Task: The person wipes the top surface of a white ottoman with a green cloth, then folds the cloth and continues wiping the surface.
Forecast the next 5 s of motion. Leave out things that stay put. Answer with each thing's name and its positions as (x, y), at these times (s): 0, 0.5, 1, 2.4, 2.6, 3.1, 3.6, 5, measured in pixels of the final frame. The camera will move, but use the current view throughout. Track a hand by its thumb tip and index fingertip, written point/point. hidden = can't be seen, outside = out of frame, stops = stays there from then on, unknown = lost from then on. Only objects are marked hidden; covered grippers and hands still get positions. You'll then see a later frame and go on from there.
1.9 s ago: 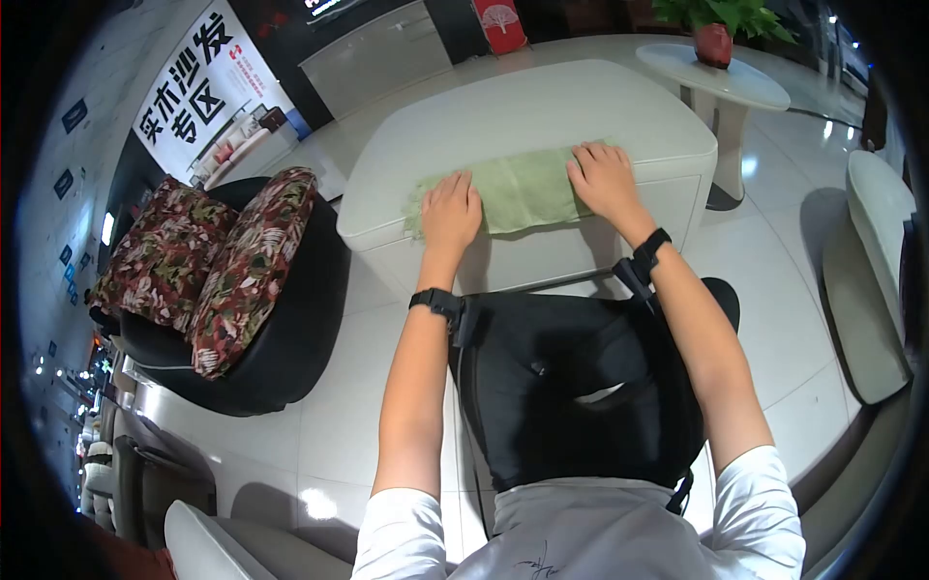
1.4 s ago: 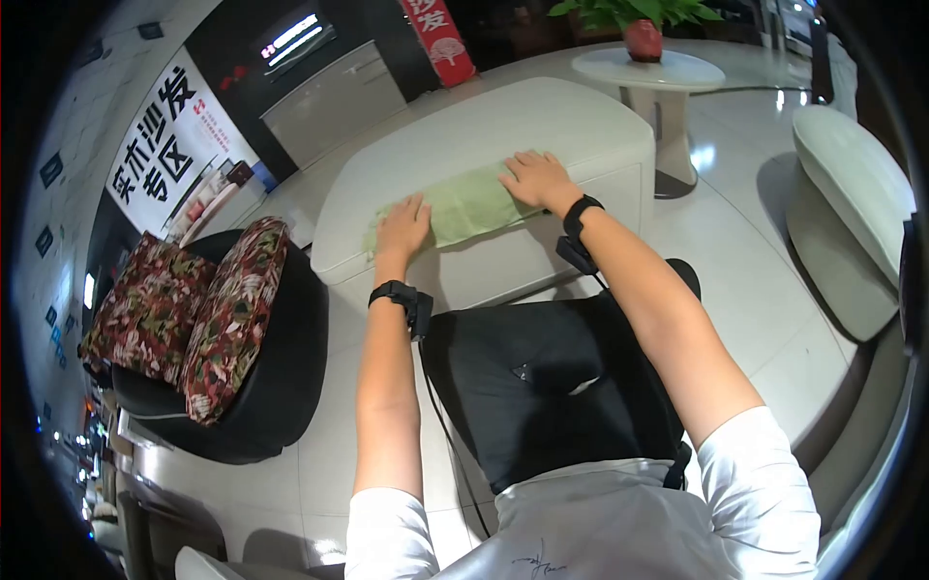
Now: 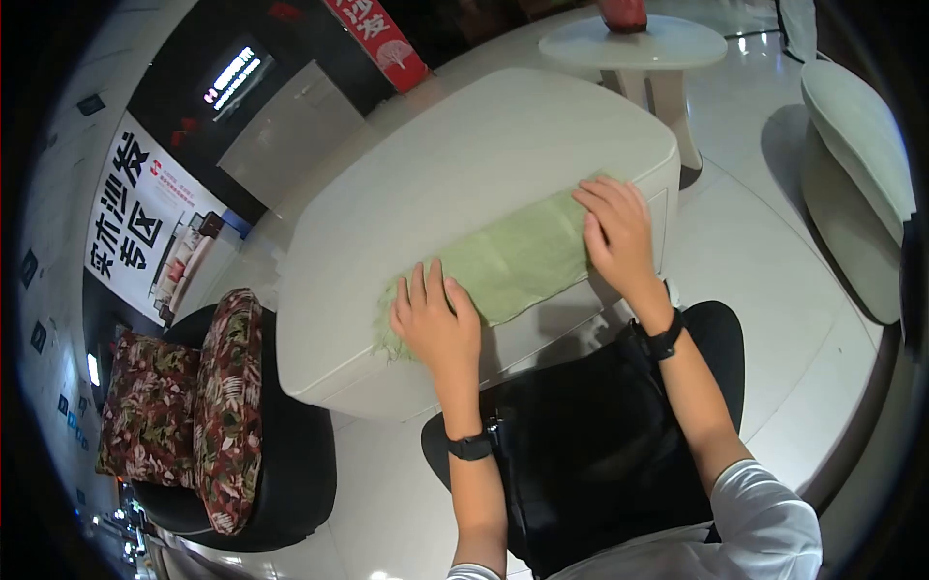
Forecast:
green cloth: (515, 261) (496, 266) (490, 271) (475, 284) (474, 288) (455, 300) (461, 289) (476, 281)
left hand: (447, 282)/(433, 262) (432, 295)/(421, 277) (424, 311)/(410, 291) (403, 317)/(390, 302) (411, 314)/(398, 298) (382, 334)/(375, 320) (406, 321)/(389, 305) (429, 312)/(409, 294)
right hand: (591, 216)/(582, 197) (575, 229)/(564, 201) (579, 227)/(563, 199) (559, 261)/(530, 229) (555, 265)/(524, 233) (535, 278)/(506, 242) (517, 239)/(505, 212) (555, 210)/(540, 189)

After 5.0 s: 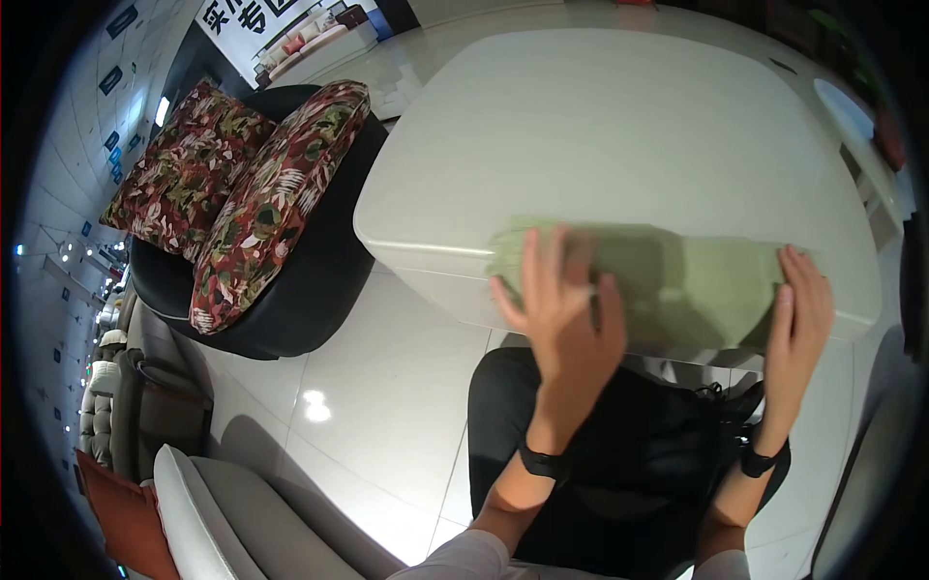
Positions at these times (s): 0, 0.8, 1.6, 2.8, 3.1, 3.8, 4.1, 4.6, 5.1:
green cloth: (671, 289) (692, 289) (689, 296) (683, 292) (642, 294) (627, 287) (681, 292) (674, 289) (663, 290)
left hand: (596, 278)/(588, 238) (625, 288)/(626, 242) (626, 286)/(621, 244) (614, 287)/(610, 240) (579, 278)/(572, 235) (528, 268)/(509, 231) (615, 285)/(603, 238) (561, 270)/(541, 233) (558, 266)/(534, 231)
right hand: (785, 290)/(788, 254) (806, 287)/(809, 257) (797, 293)/(795, 267) (805, 294)/(801, 259) (729, 310)/(739, 265) (717, 317)/(730, 269) (800, 294)/(807, 263) (749, 309)/(760, 273) (740, 313)/(745, 277)

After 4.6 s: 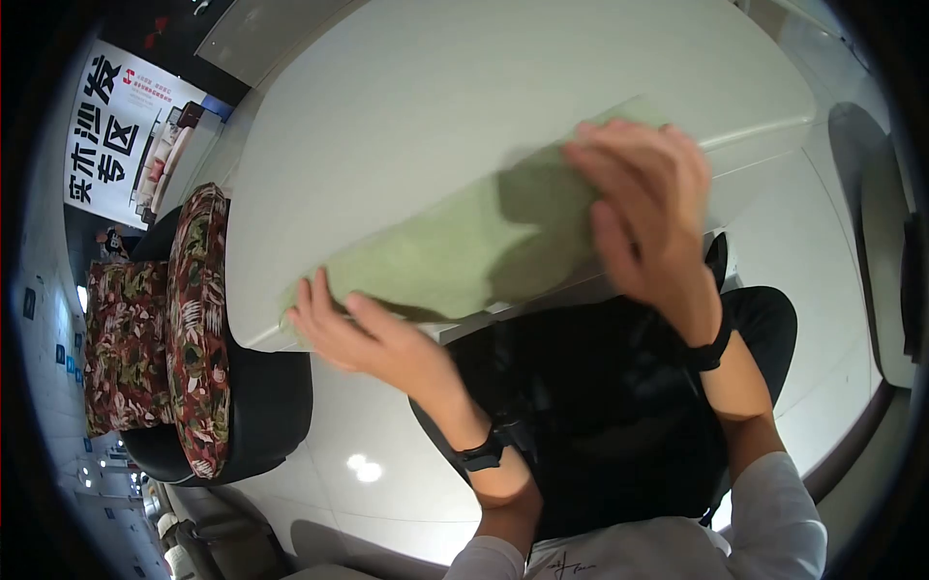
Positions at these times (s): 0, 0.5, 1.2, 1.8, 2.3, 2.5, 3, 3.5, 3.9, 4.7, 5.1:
green cloth: (476, 241) (465, 249) (441, 263) (470, 249) (447, 260) (514, 222) (454, 265) (483, 234) (544, 215) (550, 213) (473, 240)
left hand: (352, 295)/(322, 269) (353, 291)/(320, 269) (368, 288)/(329, 263) (379, 283)/(343, 252) (327, 308)/(305, 274) (402, 273)/(376, 230) (342, 301)/(317, 269) (367, 288)/(341, 253) (453, 262)/(411, 218) (478, 262)/(445, 210) (337, 305)/(312, 275)
right hand: (603, 199)/(584, 149) (589, 214)/(569, 166) (601, 198)/(570, 144) (623, 179)/(600, 129) (585, 219)/(554, 169) (681, 132)/(661, 97) (581, 219)/(563, 172) (626, 168)/(612, 125) (696, 123)/(679, 96) (725, 111)/(707, 90) (602, 198)/(589, 158)

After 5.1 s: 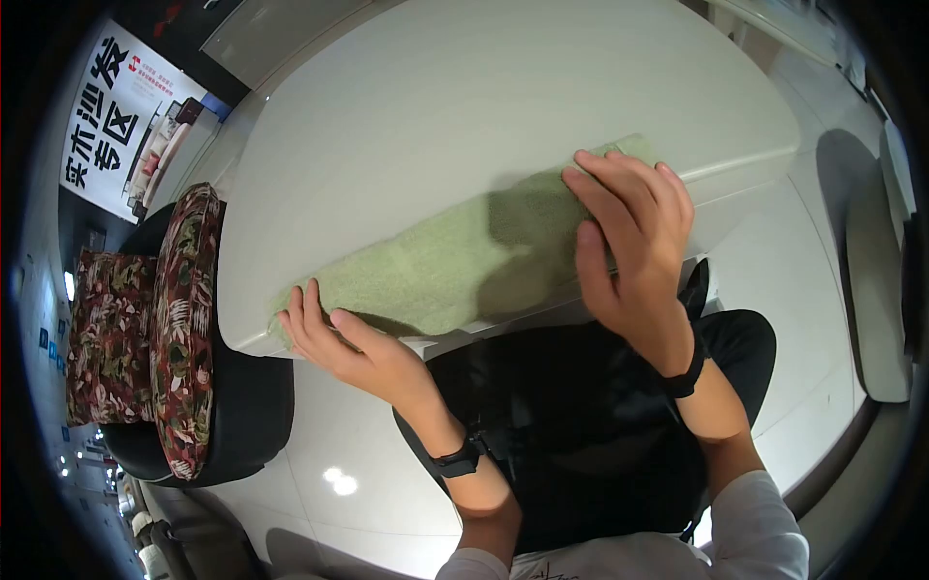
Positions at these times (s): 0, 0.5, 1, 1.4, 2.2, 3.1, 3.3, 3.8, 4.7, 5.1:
green cloth: (467, 258) (517, 243) (563, 228) (462, 276) (491, 267) (569, 253) (567, 253) (593, 239) (565, 255) (570, 255)
left hand: (333, 313)/(309, 282) (391, 290)/(365, 252) (488, 272)/(453, 223) (344, 303)/(320, 275) (360, 297)/(337, 267) (489, 293)/(451, 246) (494, 293)/(455, 246) (520, 280)/(479, 247) (491, 282)/(455, 260) (476, 281)/(443, 264)
right hand: (589, 224)/(579, 186) (654, 170)/(647, 146) (721, 139)/(707, 123) (566, 243)/(554, 193) (585, 229)/(568, 190) (672, 184)/(669, 153) (679, 182)/(672, 153) (720, 166)/(707, 143) (686, 182)/(663, 148) (702, 173)/(682, 140)

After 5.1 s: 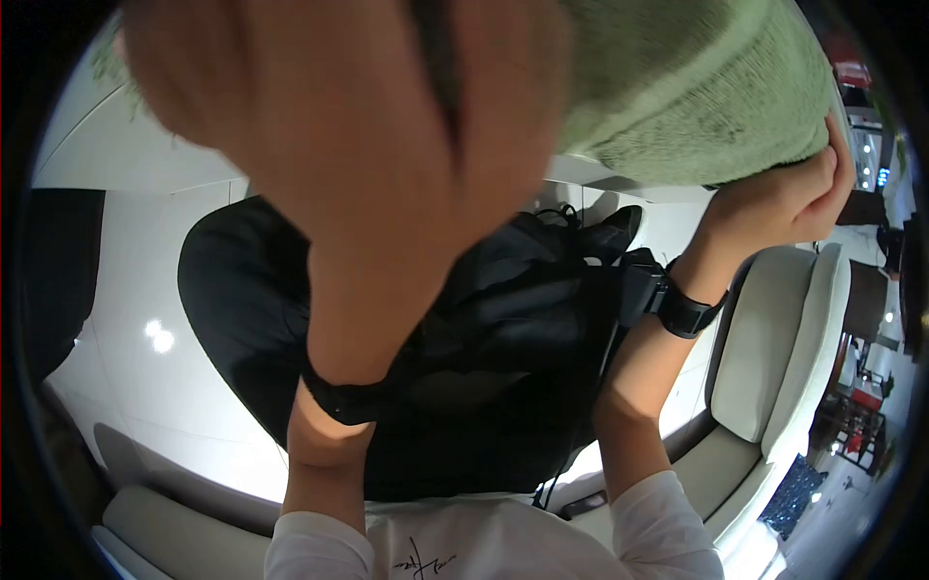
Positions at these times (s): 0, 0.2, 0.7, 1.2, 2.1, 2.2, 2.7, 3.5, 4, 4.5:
green cloth: (646, 84) (663, 82) (685, 86) (641, 82) (595, 61) (535, 41) (648, 42) outside (590, 17) (690, 56)
left hand: outside (408, 4)/outside (374, 11)/outside outside outside unknown
right hand: (834, 154)/(822, 104) (823, 146)/(812, 101) (835, 160)/(822, 107) (828, 145)/(815, 91) (826, 134)/(813, 89) (806, 113)/(798, 51) (826, 140)/(813, 88) (784, 100)/(789, 35) (821, 151)/(818, 93) (832, 171)/(828, 121)

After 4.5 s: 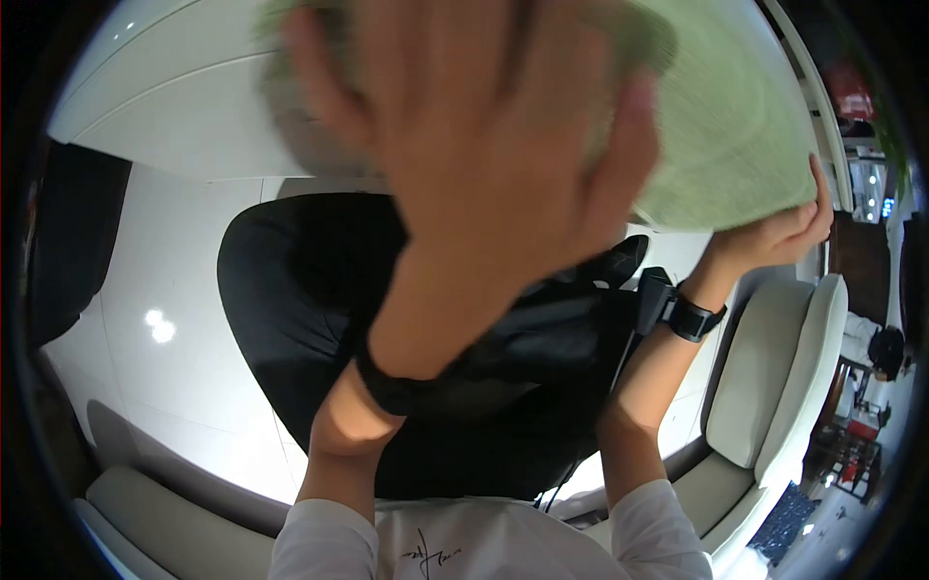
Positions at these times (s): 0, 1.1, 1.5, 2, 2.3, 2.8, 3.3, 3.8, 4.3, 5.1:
green cloth: (697, 116) (571, 106) (699, 113) (719, 116) (642, 102) (735, 130) (669, 145) (588, 158) (649, 141) (584, 133)
right hand: (815, 204)/(815, 161) (785, 166)/(782, 111) (817, 197)/(810, 154) (809, 188)/(806, 156) (801, 178)/(796, 129) (823, 204)/(815, 166) (817, 204)/(805, 150) (764, 190)/(777, 128) (808, 190)/(802, 148) (778, 172)/(783, 121)

